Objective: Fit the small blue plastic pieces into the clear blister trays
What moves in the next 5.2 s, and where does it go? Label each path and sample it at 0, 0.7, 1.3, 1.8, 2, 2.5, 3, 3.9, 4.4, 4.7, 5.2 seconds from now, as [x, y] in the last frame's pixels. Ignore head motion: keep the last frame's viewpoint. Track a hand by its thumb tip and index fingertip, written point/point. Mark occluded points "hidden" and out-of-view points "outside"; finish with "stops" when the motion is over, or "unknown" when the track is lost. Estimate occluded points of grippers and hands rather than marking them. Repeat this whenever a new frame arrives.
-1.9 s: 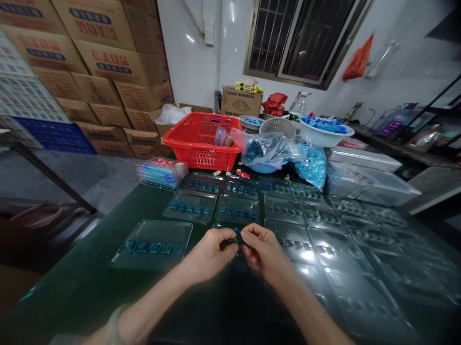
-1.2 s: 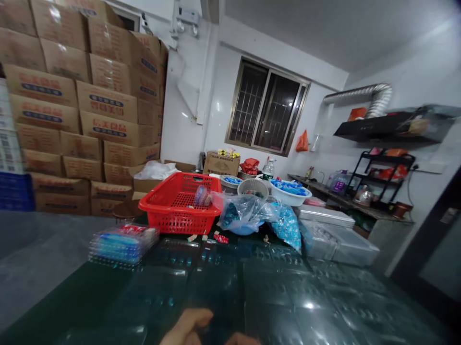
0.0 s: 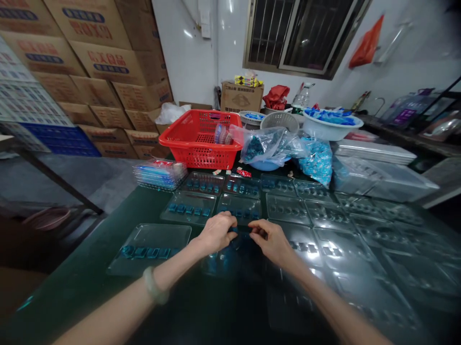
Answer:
small blue plastic piece: hidden [260, 220] [280, 185] hidden hidden hidden hidden hidden hidden hidden hidden
small blue plastic piece: hidden hidden hidden hidden [220, 239] [240, 233] [253, 234] [285, 186] hidden hidden hidden
left hand: [238, 234]/[238, 232] [255, 217]/[259, 221] [223, 221]/[225, 220] [220, 238]/[227, 233] [222, 241]/[226, 238] [242, 228]/[245, 232] [253, 228]/[247, 237] [216, 218]/[218, 215] [219, 237]/[224, 228] [219, 252]/[225, 245] [220, 247]/[227, 237]
right hand: [254, 234]/[248, 227] [267, 224]/[263, 218] [282, 183]/[280, 181] [284, 188]/[279, 184] [279, 189]/[278, 178] [241, 239]/[237, 230] [255, 239]/[254, 241] [287, 184]/[285, 183] [287, 187]/[287, 184] [275, 202]/[271, 193] [250, 237]/[242, 230]

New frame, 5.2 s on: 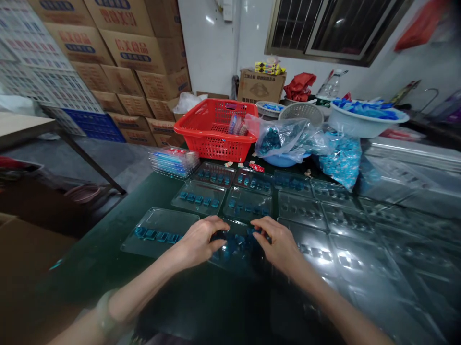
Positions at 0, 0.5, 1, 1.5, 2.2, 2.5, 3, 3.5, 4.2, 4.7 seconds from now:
small blue plastic piece: hidden hidden [253, 230] [263, 224] [306, 184] hidden hidden hidden hidden hidden
small blue plastic piece: hidden hidden hidden hidden hidden [252, 228] [258, 226] [264, 234] [276, 249] [277, 250]
left hand: [225, 240]/[233, 230] [231, 236]/[238, 233] [254, 236]/[258, 234] [263, 218]/[258, 218] [232, 212]/[231, 212] [249, 230]/[253, 225] [259, 230]/[262, 227] [269, 242]/[275, 238] [283, 261]/[283, 251] [286, 264]/[280, 254]
right hand: [257, 234]/[249, 226] [255, 243]/[246, 241] [258, 231]/[255, 230] [266, 235]/[259, 223] [311, 186]/[307, 185] [311, 188]/[308, 184] [270, 224]/[263, 216] [271, 243]/[268, 238] [278, 259]/[282, 255] [285, 254]/[283, 246]

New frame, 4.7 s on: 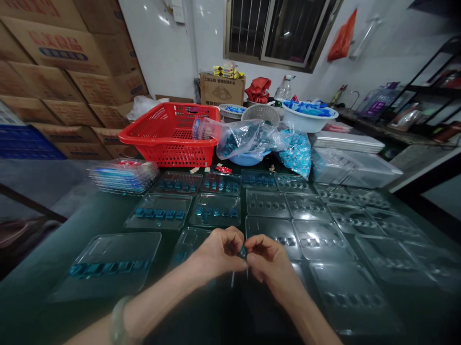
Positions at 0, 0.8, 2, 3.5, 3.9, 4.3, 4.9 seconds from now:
small blue plastic piece: [243, 252] [247, 239] hidden [250, 206] stops
left hand: [248, 265]/[242, 256] [248, 232]/[247, 240] [226, 246]/[228, 245] [195, 250]/[204, 240] [200, 260]/[210, 246] [211, 242]/[209, 246] [205, 246]/[204, 245]
right hand: [248, 255]/[247, 247] [249, 247]/[246, 235] [246, 225]/[241, 213] [265, 204]/[261, 203] [265, 207]/[259, 199] [233, 236]/[226, 228] [228, 239]/[221, 236]

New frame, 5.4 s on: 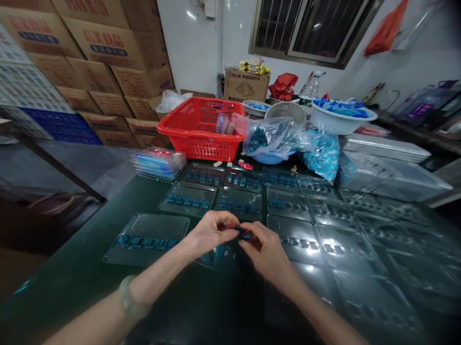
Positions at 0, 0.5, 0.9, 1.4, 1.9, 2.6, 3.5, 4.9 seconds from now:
small blue plastic piece: [243, 233] [249, 229] [251, 229] [250, 230] [270, 228] [287, 205] stops
small blue plastic piece: hidden hidden hidden hidden hidden hidden [247, 233] [259, 240]
left hand: [239, 232]/[241, 229] [249, 235]/[250, 224] [253, 236]/[252, 226] [252, 222]/[248, 223] [272, 227]/[269, 222] [229, 226]/[232, 222] [243, 239]/[251, 230] [254, 247]/[254, 239]
right hand: [245, 241]/[239, 229] [251, 237]/[250, 228] [254, 236]/[258, 235] [258, 240]/[252, 231] [272, 232]/[271, 229] [288, 204]/[286, 206] [252, 241]/[245, 231] [262, 237]/[260, 238]

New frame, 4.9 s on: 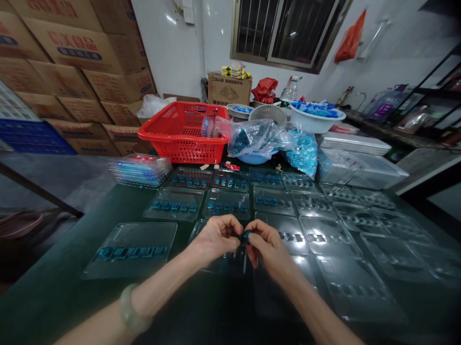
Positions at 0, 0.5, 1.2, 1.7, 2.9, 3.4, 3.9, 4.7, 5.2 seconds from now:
small blue plastic piece: [245, 237] [268, 232] [247, 231] [241, 235] [255, 240] [282, 200] stops
left hand: [241, 244]/[240, 236] [218, 253]/[224, 250] [223, 244]/[241, 236] [240, 228]/[244, 240] [254, 232]/[257, 245] [244, 218]/[245, 219] [225, 229]/[229, 224] [241, 236]/[242, 225] [247, 234]/[251, 236]
right hand: [248, 234]/[246, 235] [273, 238]/[273, 232] [250, 229]/[245, 229] [244, 233]/[247, 242] [258, 248]/[251, 240] [287, 200]/[284, 196] [281, 203]/[280, 202] [246, 236]/[243, 234] [250, 229]/[250, 235]

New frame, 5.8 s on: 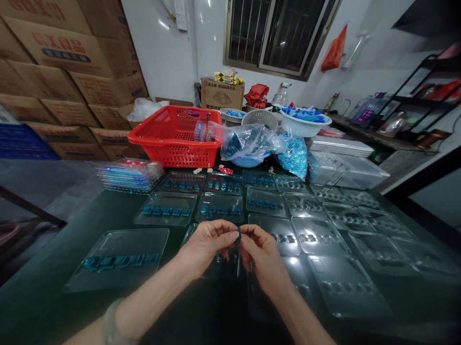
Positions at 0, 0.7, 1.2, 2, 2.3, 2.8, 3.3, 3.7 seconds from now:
small blue plastic piece: [239, 233] [241, 236] [243, 238] [242, 244] [241, 243] [242, 242] [258, 229] [281, 203]
left hand: [240, 234]/[240, 233] [240, 237]/[241, 235] [242, 240]/[241, 239] [241, 239]/[238, 246] [239, 238]/[238, 243] [244, 234]/[242, 243] [250, 223]/[252, 226] [210, 218]/[212, 215]
right hand: [242, 237]/[239, 235] [244, 244]/[244, 242] [244, 244]/[247, 250] [244, 250]/[248, 254] [248, 247]/[253, 244] [248, 251]/[245, 240] [265, 232]/[264, 227] [282, 202]/[280, 200]

